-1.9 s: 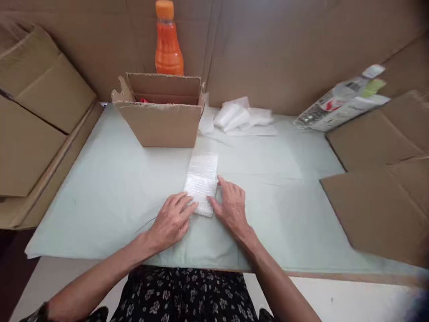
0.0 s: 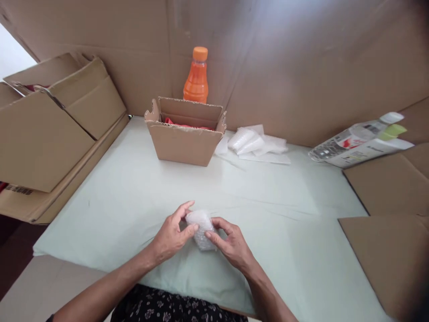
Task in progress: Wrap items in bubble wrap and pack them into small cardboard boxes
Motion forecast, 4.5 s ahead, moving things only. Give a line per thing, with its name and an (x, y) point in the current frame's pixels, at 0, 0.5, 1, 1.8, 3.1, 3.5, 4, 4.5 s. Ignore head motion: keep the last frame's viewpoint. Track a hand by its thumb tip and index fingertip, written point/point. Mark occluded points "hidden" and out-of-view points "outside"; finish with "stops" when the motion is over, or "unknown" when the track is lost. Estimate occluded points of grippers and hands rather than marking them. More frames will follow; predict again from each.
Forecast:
bubble wrap sheet: (202, 229) (233, 224) (212, 214) (173, 196) hidden hidden hidden hidden
small cardboard box with red snack packets: (186, 134) (191, 137) (185, 204) (158, 201) (114, 119) (109, 107) (122, 113) (122, 113)
cardboard box with white and purple packs: (392, 264) (392, 264) (392, 264) (392, 264) (392, 264) (392, 264) (392, 264) outside
left hand: (192, 217)/(192, 198) (178, 141)/(185, 142) (143, 214)/(156, 213) (144, 206)/(152, 201) (140, 165)/(123, 149) (138, 155)/(126, 142) (154, 177)/(154, 168) (209, 267)/(227, 259)
right hand: (209, 230)/(206, 221) (238, 224)/(235, 222) unknown

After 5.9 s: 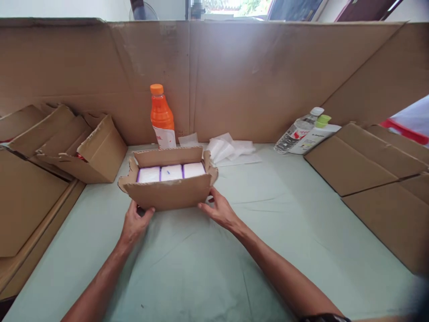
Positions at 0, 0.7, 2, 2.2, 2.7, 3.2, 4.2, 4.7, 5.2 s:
cardboard box with white and purple packs: (170, 182) (158, 158) stops
bubble wrap sheet: hidden hidden (190, 228) (191, 227) (192, 226) (186, 228) (155, 129) (162, 148) (161, 145)
bubble wrap sheet: hidden hidden (207, 175) (206, 170) (243, 139) stops
left hand: (154, 208)/(146, 203) (147, 181)/(139, 173) (163, 239)/(168, 229) (167, 235)/(173, 229) (164, 233)/(170, 226) (175, 228)/(181, 225) (118, 145)/(123, 138) (138, 152)/(142, 155) unknown
right hand: (202, 204)/(201, 191) (203, 165)/(198, 162) (220, 212)/(209, 204) (210, 185)/(204, 176) (244, 152)/(237, 147) (204, 234)/(197, 228) (202, 131)/(190, 129) (193, 146)/(188, 150) (186, 134)/(179, 140)

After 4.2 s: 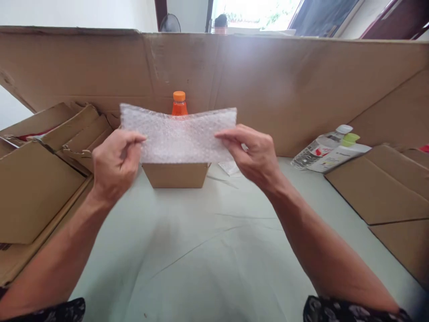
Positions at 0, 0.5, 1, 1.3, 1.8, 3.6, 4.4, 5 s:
cardboard box with white and purple packs: (177, 172) (177, 172) (177, 172) (177, 159) (145, 194) (100, 200) stops
bubble wrap sheet: (179, 137) (178, 153) (177, 150) (177, 150) (177, 150) hidden hidden hidden
cardboard box with red and white snack bags: (406, 250) (406, 250) (406, 250) hidden hidden outside (226, 221) (184, 166)
left hand: (141, 149)/(146, 142) (153, 155)/(156, 158) unknown
right hand: (225, 142)/(212, 139) (209, 154)/(203, 158) (205, 143)/(196, 147) (211, 172)/(211, 164) (180, 191)/(178, 182) outside (320, 273)/(313, 255) (209, 191)/(212, 176)

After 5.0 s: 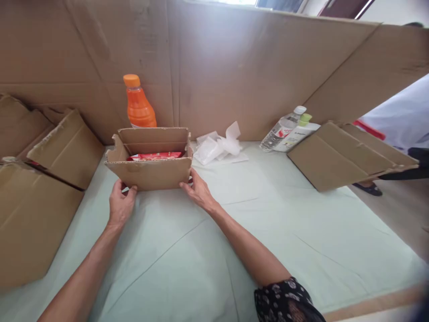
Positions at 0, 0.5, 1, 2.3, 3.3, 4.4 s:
bubble wrap sheet: (231, 140) (230, 138) (221, 173) (194, 228) (194, 244) (194, 249)
left hand: (137, 187)/(132, 182) (137, 187)/(131, 182) (138, 198)/(129, 184) (184, 242)/(188, 223) (179, 249)/(188, 233) (176, 284)/(183, 262)
right hand: (182, 186)/(184, 169) (223, 153)/(223, 142) (227, 191)/(234, 194) (215, 264)/(199, 248) (214, 291)/(207, 291) (208, 284)/(201, 274)

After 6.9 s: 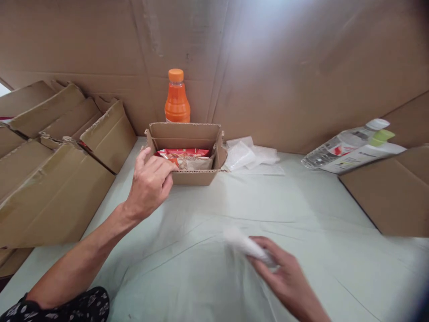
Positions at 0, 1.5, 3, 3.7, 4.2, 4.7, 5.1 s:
cardboard box with red and white snack bags: (186, 157) (179, 191) (124, 140) stops
cardboard box with a white carton: (392, 190) (392, 190) (392, 190) outside (390, 252) (279, 262) (188, 168)
left hand: (167, 172)/(177, 172) (153, 215)/(147, 199) (148, 193)/(140, 178) (212, 287)/(229, 275) (214, 278)/(227, 268) (211, 262)/(210, 235) (168, 189)/(163, 180)
right hand: (253, 254)/(248, 245) (218, 216)/(220, 207) (146, 185)/(149, 176) outside outside (337, 319)/(319, 288) (235, 196)/(223, 184)

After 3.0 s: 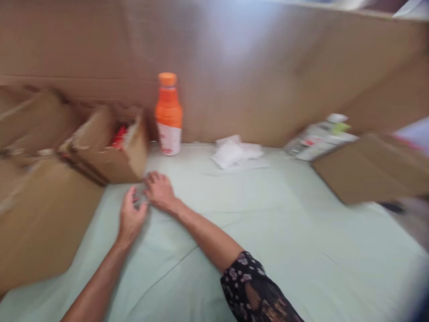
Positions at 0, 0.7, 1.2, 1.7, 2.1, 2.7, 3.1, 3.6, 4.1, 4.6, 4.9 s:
cardboard box with a white carton: (365, 168) (402, 175) (409, 236) (295, 255) (193, 172) (176, 158) stops
bubble wrap sheet: (229, 155) (229, 155) (229, 155) (229, 155) (229, 155) (231, 153) (237, 221) (242, 224) (237, 215) (239, 220) (243, 217)
left hand: (146, 200)/(135, 186) (222, 282)/(237, 267) (224, 273)/(236, 260) (220, 258)/(215, 232) (168, 194)/(161, 185) (162, 186)/(149, 175) (161, 202)/(143, 185) (239, 252)/(247, 238) (239, 244)/(240, 227) (241, 249)/(241, 234) (236, 233)/(239, 226)
right hand: (142, 192)/(144, 182) (411, 162)/(409, 175) (417, 251)/(405, 243) (328, 283)/(310, 261) (235, 191)/(220, 181) (242, 157)/(242, 154) (276, 251)/(267, 243) (247, 219)/(238, 205) (248, 198)/(243, 192) (256, 211)/(245, 200) (256, 250)/(240, 241)

